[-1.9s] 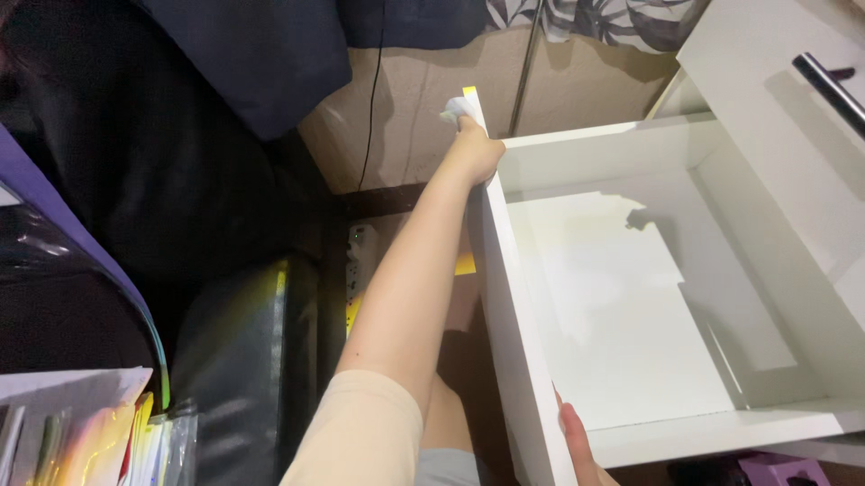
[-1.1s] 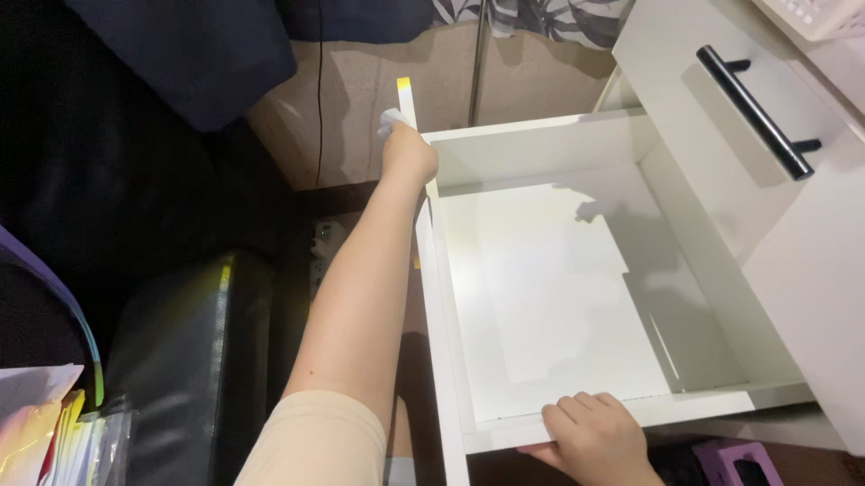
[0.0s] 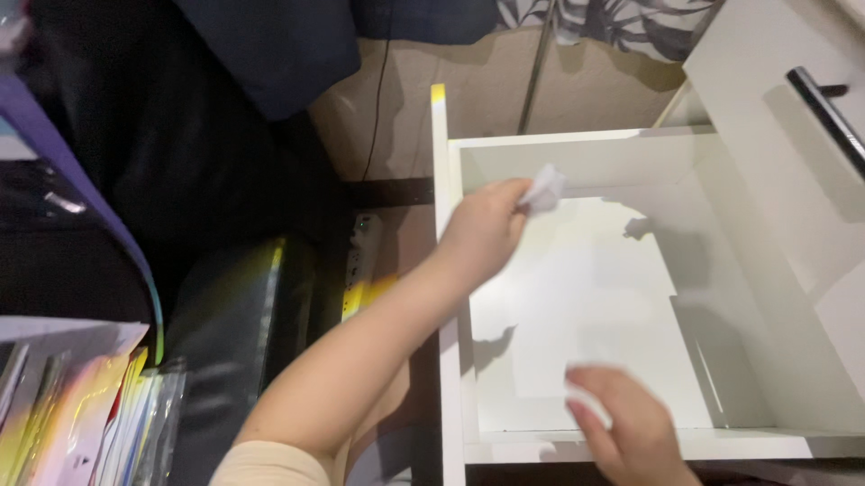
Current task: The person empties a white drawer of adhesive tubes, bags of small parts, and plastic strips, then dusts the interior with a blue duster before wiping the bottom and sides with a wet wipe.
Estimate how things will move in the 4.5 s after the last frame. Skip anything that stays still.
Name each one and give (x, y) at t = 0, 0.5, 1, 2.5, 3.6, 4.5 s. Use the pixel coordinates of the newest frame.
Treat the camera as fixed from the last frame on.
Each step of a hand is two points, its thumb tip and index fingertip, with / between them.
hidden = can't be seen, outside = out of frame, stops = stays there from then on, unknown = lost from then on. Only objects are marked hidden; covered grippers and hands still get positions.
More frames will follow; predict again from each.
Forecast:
white wet wipe: (543, 189) (479, 307) hidden hidden hidden (479, 377)
left hand: (514, 223)/(536, 199) (469, 204)/(457, 166) (450, 212)/(434, 167) (440, 212)/(436, 165) stops
right hand: (568, 413)/(568, 385) (491, 307)/(486, 279) (452, 205)/(445, 167) (474, 425)/(468, 383) (489, 425)/(471, 396) (500, 410)/(483, 413)

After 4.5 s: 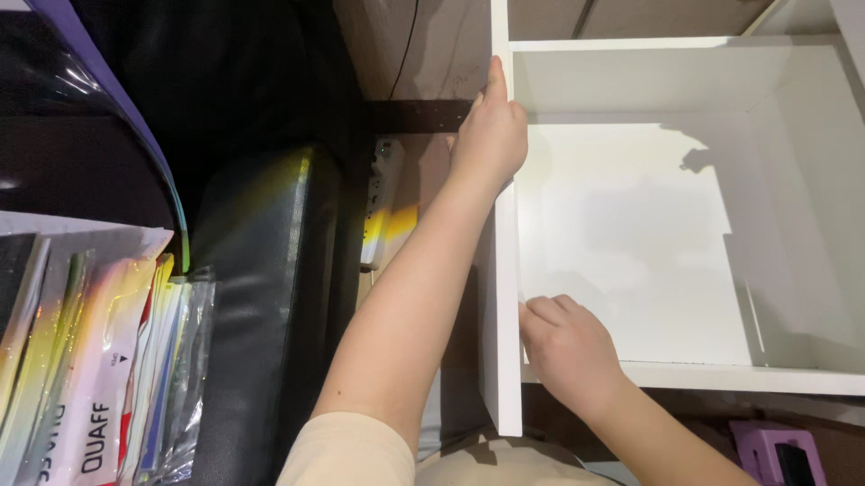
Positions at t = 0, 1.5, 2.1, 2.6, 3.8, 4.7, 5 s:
white wet wipe: (527, 302) (646, 248) (616, 158) (558, 190) (539, 293) (626, 154) (568, 208)
right hand: (548, 336)/(530, 338) (658, 250)/(661, 250) (624, 157)/(624, 165) (550, 228)/(558, 195) (558, 330)/(532, 323) (581, 210)/(612, 166) (572, 257)/(570, 209)

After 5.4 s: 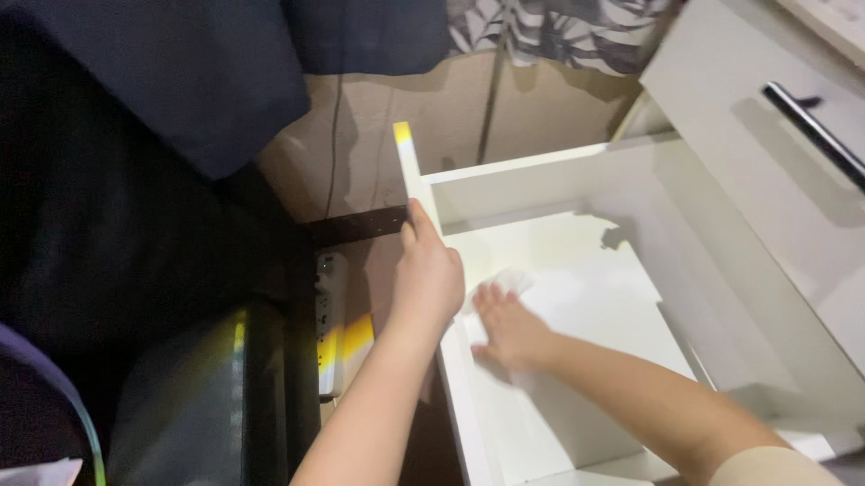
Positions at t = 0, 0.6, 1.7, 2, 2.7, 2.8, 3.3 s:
white wet wipe: (500, 288) (637, 336) (608, 215) (532, 228) (469, 203) (448, 172) (557, 150)
right hand: (476, 354)/(482, 304) (592, 375)/(643, 348) (558, 223)/(597, 215) (473, 258)/(505, 231) (489, 211)/(482, 200) (452, 201)/(451, 183) (553, 174)/(553, 156)

